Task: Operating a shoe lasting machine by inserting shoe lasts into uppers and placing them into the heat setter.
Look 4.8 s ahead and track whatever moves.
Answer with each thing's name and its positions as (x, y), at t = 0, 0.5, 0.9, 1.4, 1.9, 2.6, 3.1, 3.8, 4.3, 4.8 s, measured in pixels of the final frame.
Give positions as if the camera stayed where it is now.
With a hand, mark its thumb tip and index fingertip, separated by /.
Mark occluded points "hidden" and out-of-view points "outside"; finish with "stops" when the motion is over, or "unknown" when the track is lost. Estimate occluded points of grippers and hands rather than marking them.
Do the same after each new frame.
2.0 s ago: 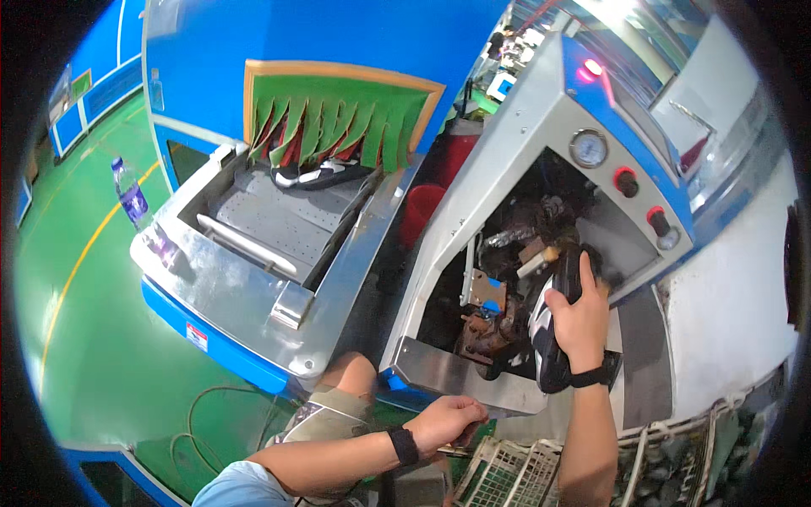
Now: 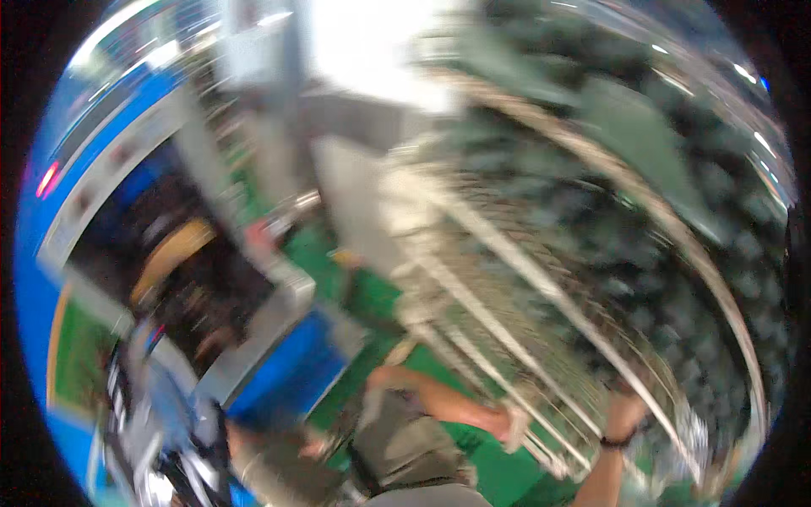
black and white sneaker: (180, 482) outside (146, 502) stops
black and white sneaker: (94, 406) (94, 406) (110, 386) (219, 442) (268, 438) (268, 410) (280, 428) (225, 265) (227, 271) (225, 314)
green shoe last: hidden hidden hidden (173, 429) (230, 442) (204, 417) (222, 435) hidden hidden (161, 302)
left hand: (194, 494)/(187, 476) (138, 475)/(121, 468) (129, 392)/(126, 400) (275, 490)/(248, 457) (278, 452)/(291, 457) (269, 427)/(270, 441) (290, 445)/(294, 455) (304, 414)/(310, 413) (308, 414)/(315, 416) (268, 419)/(285, 411)
right hand: (624, 383)/(632, 373) (371, 396)/(369, 388) (327, 416)/(326, 405) (246, 444)/(236, 384) (309, 439)/(290, 377) (281, 398)/(272, 351) (298, 416)/(289, 369) (174, 286)/(166, 244) (173, 278)/(158, 234) (230, 353)/(179, 320)

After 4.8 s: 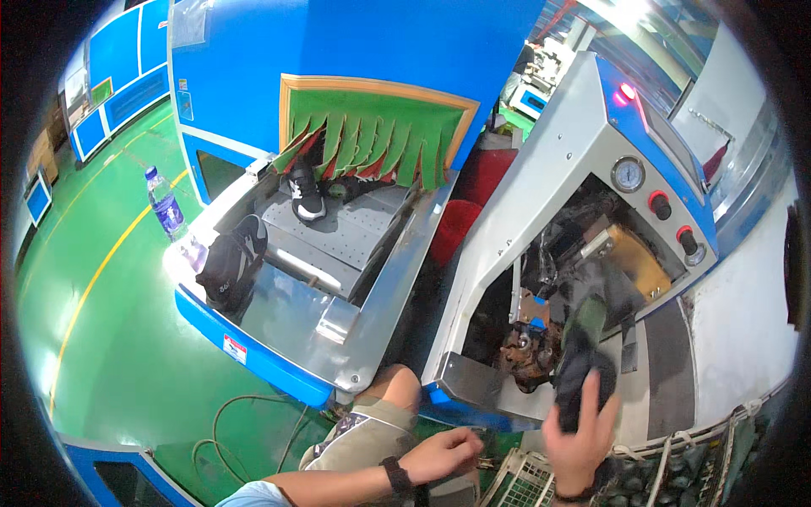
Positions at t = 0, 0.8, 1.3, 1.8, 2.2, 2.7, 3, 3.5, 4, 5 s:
black and white sneaker: (233, 264) (233, 264) (233, 264) (233, 264) (233, 264) (217, 305) (114, 505) hidden hidden hidden
black and white sneaker: (583, 387) (452, 505) outside (202, 250) (201, 272) (195, 320) hidden hidden hidden hidden
black and white sneaker: (355, 188) hidden hidden hidden hidden hidden hidden hidden (358, 192) (420, 446)
green shoe last: (585, 323) (587, 446) hidden hidden hidden hidden hidden hidden hidden hidden
left hand: (478, 444)/(484, 448) outside/(439, 505) outside (195, 321)/(192, 300) (191, 302)/(189, 285) (203, 354)/(189, 348) unknown
right hand: (563, 412)/(599, 370) (545, 491)/(594, 460) unknown

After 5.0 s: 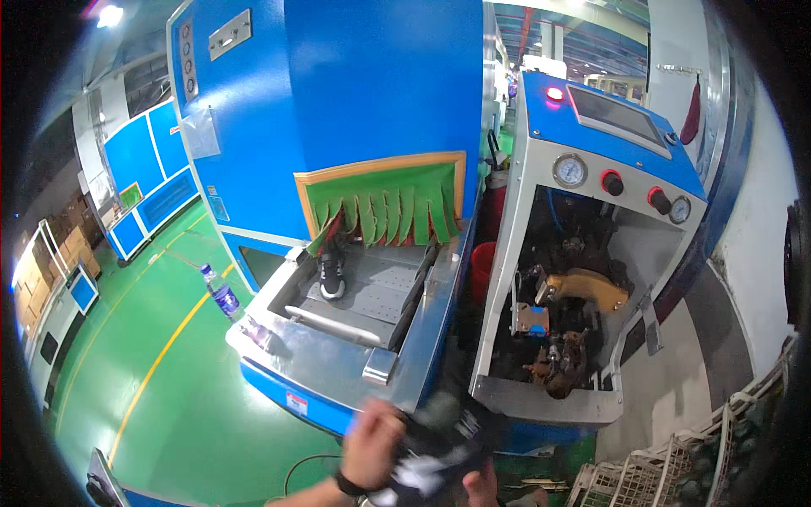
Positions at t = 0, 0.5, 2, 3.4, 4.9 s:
black and white sneaker: (437, 454) (491, 491) (599, 329) (584, 333) outside
green shoe last: (440, 409) (480, 459) hidden hidden hidden
left hand: (396, 424)/(391, 413) (481, 488)/(456, 460) (490, 466)/(493, 473) (596, 300)/(588, 295) outside
right hand: (463, 483)/(475, 452) (482, 506)/(527, 469) (591, 317)/(604, 268) (590, 357)/(613, 332) unknown

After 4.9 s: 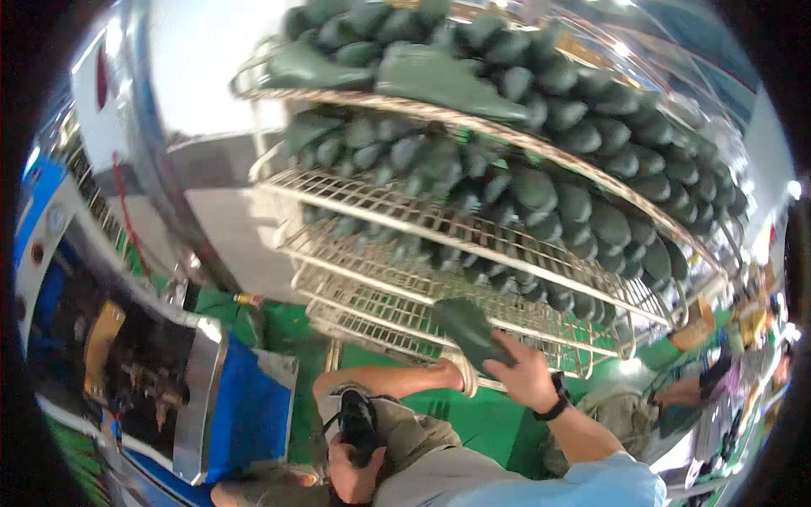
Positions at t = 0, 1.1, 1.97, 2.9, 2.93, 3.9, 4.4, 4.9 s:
black and white sneaker: hidden hidden hidden (309, 458) (299, 453) (134, 349) (127, 359) (275, 457)
green shoe last: hidden hidden hidden (295, 462) (283, 458) (163, 406) (105, 362) (137, 372)
left hand: (383, 451)/(352, 446) outside unknown
right hand: (491, 367)/(497, 334) (496, 306)/(498, 292) (334, 424)/(322, 414) (323, 422)/(315, 443) (313, 417)/(303, 439) (126, 354)/(102, 322) (137, 361)/(104, 314) (196, 392)/(187, 363)

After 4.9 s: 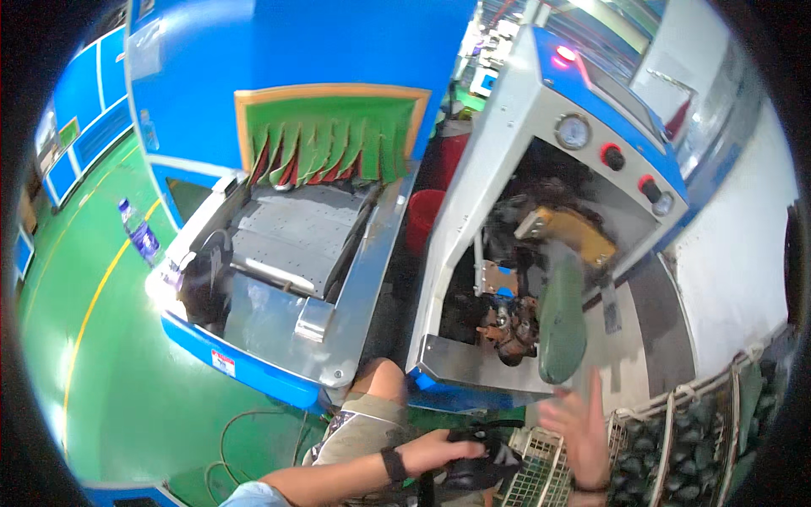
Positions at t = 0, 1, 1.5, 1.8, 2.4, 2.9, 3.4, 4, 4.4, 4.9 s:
black and white sneaker: (207, 279) (207, 279) (207, 279) (207, 279) (207, 279) (199, 359) hidden hidden hidden hidden
black and white sneaker: (479, 461) outside outside outside (206, 275) (167, 354) hidden hidden hidden hidden
black and white sneaker: hidden hidden hidden hidden (334, 200) (334, 200) (334, 200) (334, 200) (331, 201) (431, 427)
green shoe last: hidden hidden hidden hidden hidden hidden hidden hidden (336, 191) (391, 223)
left hand: (484, 446)/(488, 453) outside/(474, 504) outside outside/(449, 499) (244, 336)/(229, 324) (188, 400)/(174, 401) unknown

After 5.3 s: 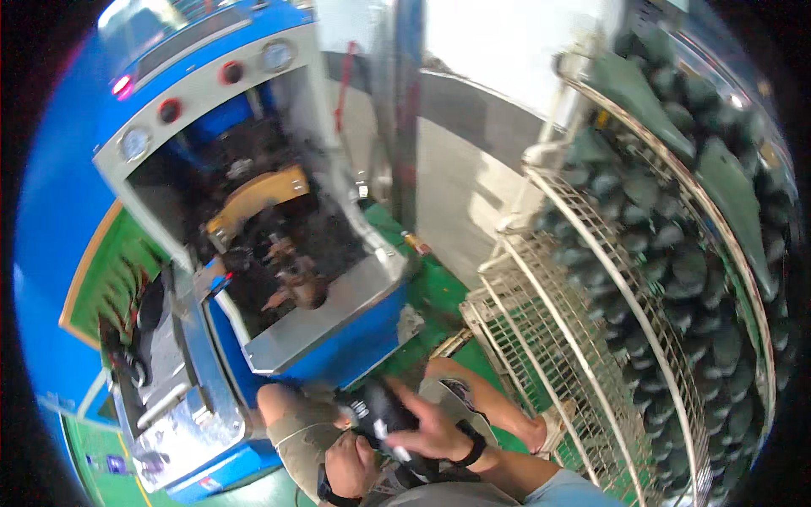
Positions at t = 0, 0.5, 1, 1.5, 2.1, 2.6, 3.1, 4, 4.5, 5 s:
black and white sneaker: (387, 425) (319, 263) (291, 213) (289, 198) (385, 409) (373, 438) (477, 438) (229, 433) (138, 432) (142, 436)
green shoe last: (203, 292) (285, 265) hidden hidden (267, 252) (359, 279) outside hidden hidden hidden
left hand: (361, 439)/(358, 442) (351, 410)/(363, 418) (338, 395)/(345, 397) (352, 393)/(363, 400) (340, 383)/(380, 391) (338, 435)/(350, 438) (474, 470)/(466, 447) (189, 427)/(180, 405) (144, 431)/(129, 427) (149, 364)/(140, 380)
right hand: (395, 435)/(392, 382) (325, 274)/(311, 194) (267, 213)/(263, 171) (278, 205)/(259, 145) (385, 398)/(353, 322) (391, 348)/(395, 273) outside (667, 476)/(670, 473) (473, 381)/(472, 373) (446, 393)/(445, 382)

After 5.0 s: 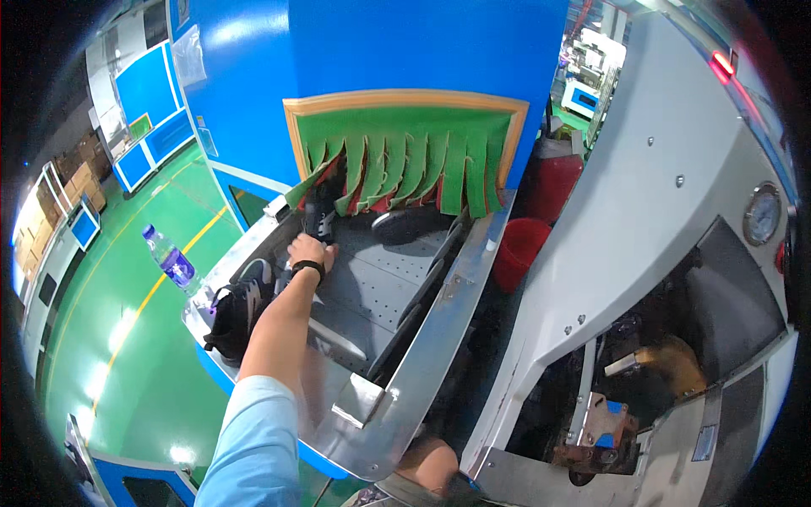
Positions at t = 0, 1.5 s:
black and white sneaker: (318, 218) (678, 474)
left hand: (332, 246)/(305, 242) outside
right hand: outside (675, 473)/(713, 401)

